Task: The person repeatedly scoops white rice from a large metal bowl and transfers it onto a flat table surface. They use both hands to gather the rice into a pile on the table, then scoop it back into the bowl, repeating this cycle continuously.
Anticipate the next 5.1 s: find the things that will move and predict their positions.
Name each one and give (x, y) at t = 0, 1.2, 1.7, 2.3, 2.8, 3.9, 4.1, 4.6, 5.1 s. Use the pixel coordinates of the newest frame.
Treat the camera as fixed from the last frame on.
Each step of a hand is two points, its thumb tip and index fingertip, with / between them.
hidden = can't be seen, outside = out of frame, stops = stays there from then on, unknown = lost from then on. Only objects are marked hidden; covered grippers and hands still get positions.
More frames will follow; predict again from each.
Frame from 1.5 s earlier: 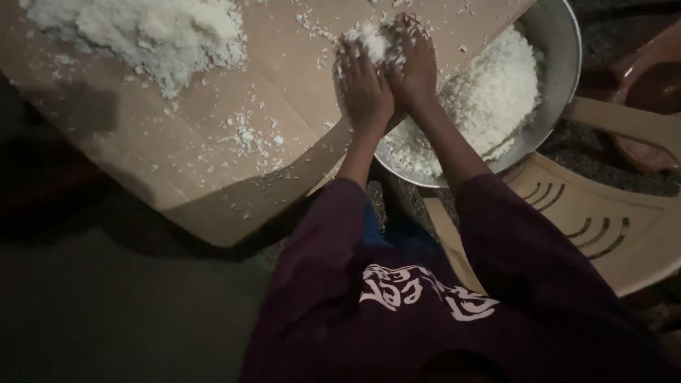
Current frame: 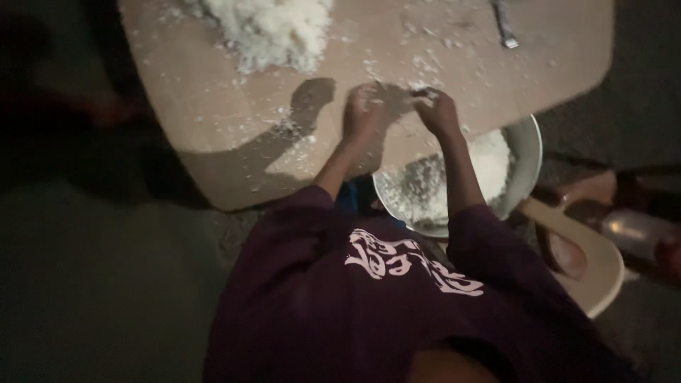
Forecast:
white rice: (271, 27) (301, 18) (299, 37) (315, 66) (325, 63) (338, 63) (335, 81) (338, 58) (326, 74)
left hand: (377, 104)/(367, 87) (329, 79)/(297, 31) (314, 63)/(298, 45) (296, 56)/(306, 65) (322, 59)/(328, 57) (292, 85)/(293, 77) (305, 77)/(311, 69) (335, 75)/(344, 71) (325, 92)/(329, 79)
right hand: (418, 102)/(416, 93) (327, 35)/(337, 16) (325, 33)/(318, 42) (323, 60)/(321, 54) (334, 66)/(325, 66) (313, 90)/(309, 67) (328, 71)/(333, 62) (339, 67)/(335, 72) (336, 31)/(340, 38)

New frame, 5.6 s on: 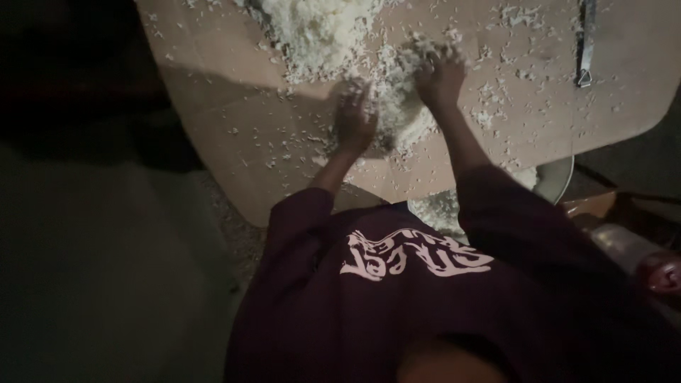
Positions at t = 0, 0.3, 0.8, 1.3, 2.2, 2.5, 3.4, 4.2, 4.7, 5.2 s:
white rice: (401, 98) (388, 108) (386, 89) (392, 92) (395, 125) (382, 112) (390, 139) (394, 106) (391, 95) (397, 92)
left hand: (375, 105)/(366, 82) (373, 90)/(375, 79) (390, 72)/(390, 67) (333, 102)/(306, 81) (376, 91)/(380, 84) (380, 88)/(391, 84) (331, 112)/(332, 106) (398, 74)/(405, 63) (388, 67)/(404, 61) (398, 57)/(407, 51)
right hand: (412, 70)/(421, 49) (386, 104)/(380, 106) (400, 78)/(395, 79) (454, 76)/(484, 61) (396, 100)/(391, 96) (387, 92)/(376, 98) (324, 78)/(318, 42) (411, 74)/(402, 78) (398, 81)/(391, 80) (402, 84)/(403, 75)

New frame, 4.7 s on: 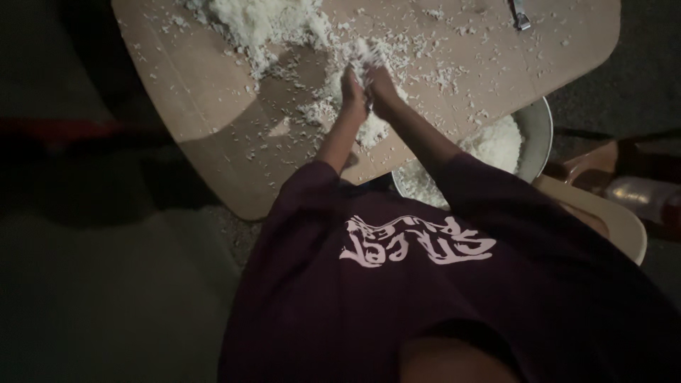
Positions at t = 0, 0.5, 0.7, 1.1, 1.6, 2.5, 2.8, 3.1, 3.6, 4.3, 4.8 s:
white rice: (362, 83) (368, 79) (371, 74) (369, 88) (377, 90) (376, 96) (375, 106) (378, 102) (364, 91) (363, 98) (366, 102)
left hand: (353, 55)/(368, 46) (360, 43)/(369, 36) (370, 52)/(368, 45) (354, 56)/(358, 60) (371, 55)/(357, 43) (329, 120)/(306, 109) (346, 104)/(337, 99) (363, 62)/(374, 56) (342, 75)/(322, 57) (329, 156)/(329, 144) (344, 154)/(345, 144)
right hand: (366, 68)/(360, 68) (372, 70)/(371, 61) (387, 45)/(377, 44) (368, 84)/(365, 79) (395, 57)/(396, 39) (389, 77)/(401, 50) (376, 83)/(378, 78) (381, 46)/(377, 48) (393, 84)/(393, 65) (404, 68)/(414, 58) (390, 85)/(396, 77)

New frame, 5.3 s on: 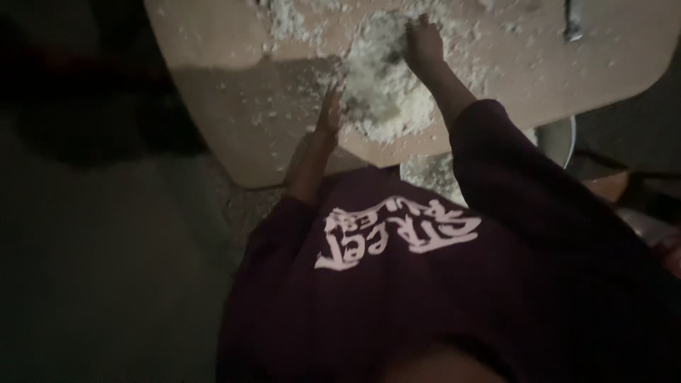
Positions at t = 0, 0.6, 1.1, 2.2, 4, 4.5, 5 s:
white rice: (383, 80) (387, 56) (396, 59) (346, 14) (499, 118) (495, 121) (376, 80)
left hand: (340, 101)/(338, 88) (364, 102)/(368, 90) (370, 68)/(367, 49) (338, 48)/(328, 21) (503, 97)/(504, 78) (480, 123)/(486, 102) (382, 105)/(362, 86)
right hand: (405, 47)/(406, 33) (385, 98)/(385, 69) (411, 32)/(412, 33) (347, 32)/(358, 13) (536, 97)/(534, 111) (514, 115)/(524, 111) (391, 130)/(406, 98)

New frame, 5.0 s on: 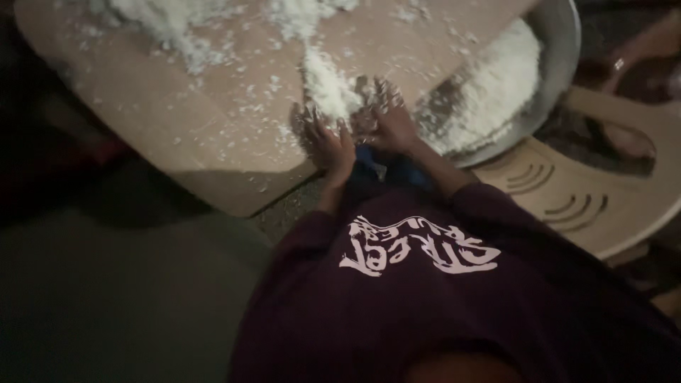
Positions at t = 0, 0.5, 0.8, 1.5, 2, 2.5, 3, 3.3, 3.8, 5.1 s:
white rice: (332, 87) outside outside outside (418, 40) (468, 54) (479, 36) (472, 42) (472, 42) (383, 65)
left hand: (347, 113)/(319, 100) outside outside outside (419, 23)/(416, 6) (453, 20)/(452, 26) (465, 29)/(452, 26) (464, 44)/(452, 34) (380, 24)/(350, 8) (366, 43)/(380, 35)
right hand: (366, 132)/(371, 93) (280, 10)/outside outside outside (431, 23)/(431, 7) (504, 42)/(474, 39) (493, 35)/(496, 36) (478, 50)/(482, 46) (410, 24)/outside (403, 54)/(391, 48)

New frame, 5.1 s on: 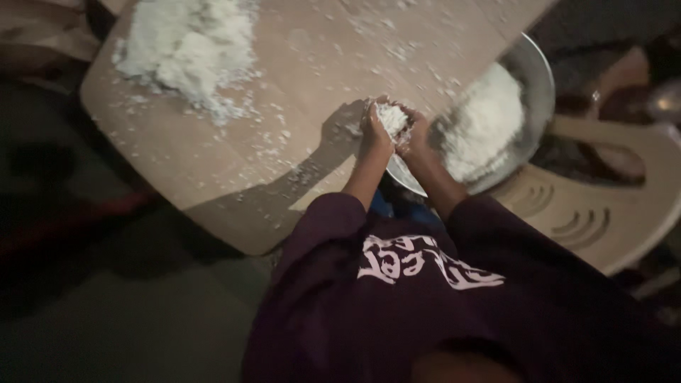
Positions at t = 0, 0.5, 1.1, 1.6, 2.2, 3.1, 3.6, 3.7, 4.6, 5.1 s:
white rice: (392, 118) (510, 112) (248, 19) (237, 24) (321, 82) (305, 43) (319, 59) (317, 53) (325, 51) (309, 49)
left hand: (376, 101)/(387, 94) (517, 110)/(506, 90) (285, 68)/(264, 65) (264, 68)/(234, 48) (322, 77)/(293, 55) (282, 26)/(295, 30) (295, 37)/(299, 38) (295, 43)/(302, 39) (316, 43)/(288, 34) (307, 117)/(274, 119)
right hand: (408, 107)/(398, 104) (528, 104)/(528, 102) (328, 54)/(320, 38) (279, 78)/(239, 44) (319, 76)/(314, 73) (311, 27)/(301, 32) (307, 30)/(306, 34) (309, 19)/(306, 27) (320, 35)/(321, 19) (372, 60)/(378, 50)

